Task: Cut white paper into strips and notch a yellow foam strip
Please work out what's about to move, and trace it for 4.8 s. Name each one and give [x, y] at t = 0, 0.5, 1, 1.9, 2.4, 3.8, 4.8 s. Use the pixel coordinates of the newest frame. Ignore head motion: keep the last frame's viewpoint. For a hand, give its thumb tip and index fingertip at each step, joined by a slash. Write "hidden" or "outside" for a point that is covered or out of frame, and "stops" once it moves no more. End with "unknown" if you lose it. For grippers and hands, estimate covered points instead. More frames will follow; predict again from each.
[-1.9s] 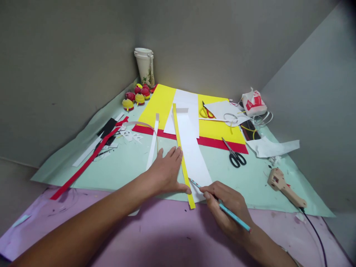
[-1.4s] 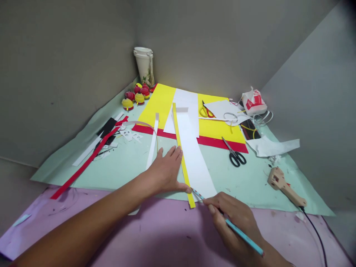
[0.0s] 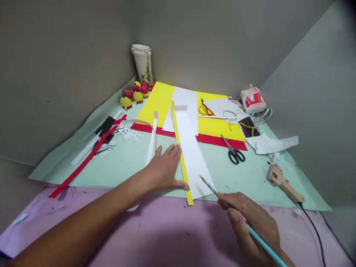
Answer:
light blue pencil: [245, 224] [213, 199] [210, 195] [212, 195] [214, 194] [208, 180] [207, 178]
short yellow foam strip: [180, 154] [177, 152] [175, 152] [175, 150] [175, 153] [185, 100] [232, 86]
left hand: [189, 190]/[183, 150] [183, 164]/[179, 148] [178, 157]/[178, 146] [178, 158]/[177, 146] [177, 154]/[178, 146] [171, 49]/[170, 49] [193, 62]/[189, 61]
right hand: [230, 210]/[218, 198] [203, 199]/[200, 189] [201, 199]/[198, 187] [202, 198]/[200, 185] [204, 199]/[202, 185] [201, 193]/[200, 179] [199, 193]/[200, 177]

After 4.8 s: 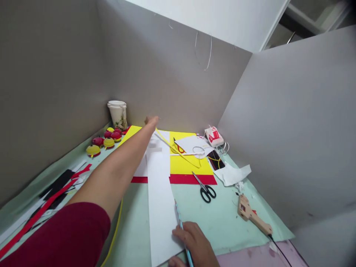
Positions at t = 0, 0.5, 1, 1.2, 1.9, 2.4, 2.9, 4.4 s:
light blue pencil: [183, 234] [184, 235] [184, 236] [184, 238] [185, 243] [196, 241] [189, 157] [193, 163]
short yellow foam strip: [176, 151] [176, 151] [176, 151] [176, 151] [172, 129] [169, 153] stops
thin red foam strip: [186, 154] [186, 154] [190, 144] [192, 140] [172, 113] [174, 134] [169, 136] [174, 153]
left hand: [164, 116]/[161, 115] [184, 136]/[181, 135] [194, 150]/[193, 146] [192, 139]/[190, 137] [170, 105]/[171, 104] [172, 119]/[174, 117] [167, 124]/[170, 121] [164, 138]/[164, 138]
right hand: [175, 260]/[174, 235] [177, 258]/[174, 233] [176, 257]/[174, 233] [177, 257]/[174, 232] [178, 259]/[174, 236] [185, 251]/[185, 227] [179, 156]/[184, 150] [186, 160]/[189, 155]

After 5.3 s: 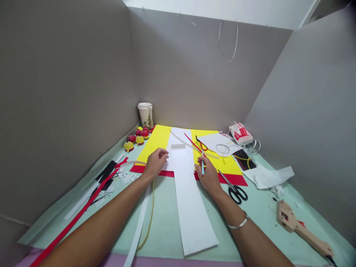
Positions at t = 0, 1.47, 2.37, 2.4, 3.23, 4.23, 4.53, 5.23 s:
white-backed yellow foam strip: [143, 211] [143, 211] [143, 211] [143, 211] [142, 190] [170, 180] [169, 180] [174, 183]
curved white-backed yellow foam strip: [154, 187] [154, 187] [154, 187] [154, 187] [165, 141] [161, 139] [161, 140] [168, 140]
left hand: [168, 155]/[168, 155] [173, 162]/[176, 159] unknown
right hand: [198, 165]/[198, 160] [198, 166]/[195, 162] [198, 168]/[195, 165] [198, 168]/[195, 165] [196, 165]/[197, 160] [199, 165]/[196, 164] [198, 165]/[195, 164] [192, 165]/[189, 164]

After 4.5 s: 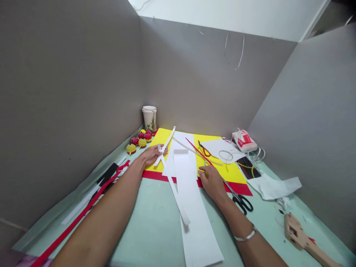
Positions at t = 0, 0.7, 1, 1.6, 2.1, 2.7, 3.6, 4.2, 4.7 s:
white-backed yellow foam strip: [173, 185] [181, 190] [195, 202] [210, 199] [199, 198] [204, 187] [207, 179] [165, 128] [160, 148]
curved white-backed yellow foam strip: [166, 144] [175, 145] [192, 160] [181, 138] [201, 182] [203, 182] [205, 175] [156, 135] [157, 141]
left hand: [163, 153]/[164, 144] [177, 143]/[178, 136] [194, 154]/[193, 145] [184, 155]/[185, 152] [204, 182]/[203, 181] [208, 196]/[207, 197] [200, 187]/[197, 195] [158, 152]/[159, 154] [147, 163]/[143, 161]
right hand: [202, 171]/[199, 170] [196, 171]/[193, 170] [191, 175]/[189, 179] [206, 163]/[205, 171] [207, 162]/[205, 167] [215, 159]/[214, 160] unknown

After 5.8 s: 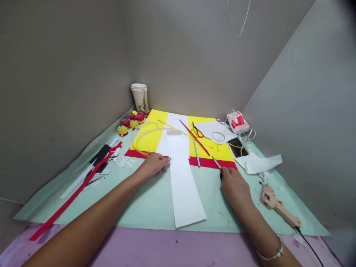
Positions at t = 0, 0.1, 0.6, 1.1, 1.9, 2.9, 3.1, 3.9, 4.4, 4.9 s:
long white paper sheet: [181, 174] [181, 175] [183, 177] [184, 174] [185, 163] [180, 154] [180, 153] [181, 152] [180, 141] [170, 107]
black-handled scissors: [221, 171] [221, 171] [221, 173] [215, 180] [210, 172] [198, 182] [200, 181] [197, 187] [203, 183] [201, 185]
left hand: [172, 160]/[167, 166] [173, 163]/[167, 169] [175, 167]/[170, 171] [175, 161]/[171, 164] [179, 159]/[173, 163] [173, 153]/[173, 158] [173, 154]/[172, 158] [179, 156]/[176, 161] [174, 147]/[173, 150] [154, 111]/[152, 118]
right hand: [225, 175]/[222, 173] [226, 177]/[222, 173] [226, 178]/[224, 175] [219, 179]/[217, 173] [219, 179]/[214, 170] [202, 192]/[200, 184] [205, 191]/[203, 181] [198, 198]/[195, 184] [205, 191]/[202, 182] [202, 191]/[203, 182]

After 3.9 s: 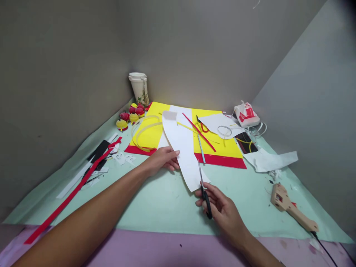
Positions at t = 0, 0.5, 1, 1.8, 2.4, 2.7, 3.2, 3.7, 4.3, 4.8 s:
long white paper sheet: [184, 150] [184, 139] [173, 97] [179, 104] [170, 96] [173, 103] [168, 100] [167, 100] [167, 97] [164, 95]
black-handled scissors: [204, 194] [212, 191] [210, 190] [174, 189] [195, 198] [181, 194] [181, 209] [156, 211] [184, 191] [169, 203]
left hand: [182, 153]/[179, 158] [177, 144]/[175, 147] [152, 102]/[150, 112] [165, 101]/[158, 111] [153, 91]/[146, 105] [157, 94]/[150, 107] [153, 90]/[145, 104] [152, 88]/[143, 104] [150, 87]/[141, 103] [148, 86]/[139, 102]
right hand: [203, 200]/[200, 184] [212, 194]/[207, 183] [208, 193]/[209, 182] [177, 198]/[173, 190] [191, 205]/[188, 193] [176, 205]/[175, 191] [184, 217]/[180, 204] [166, 215]/[163, 196] [178, 196]/[179, 182] [168, 211]/[169, 195]

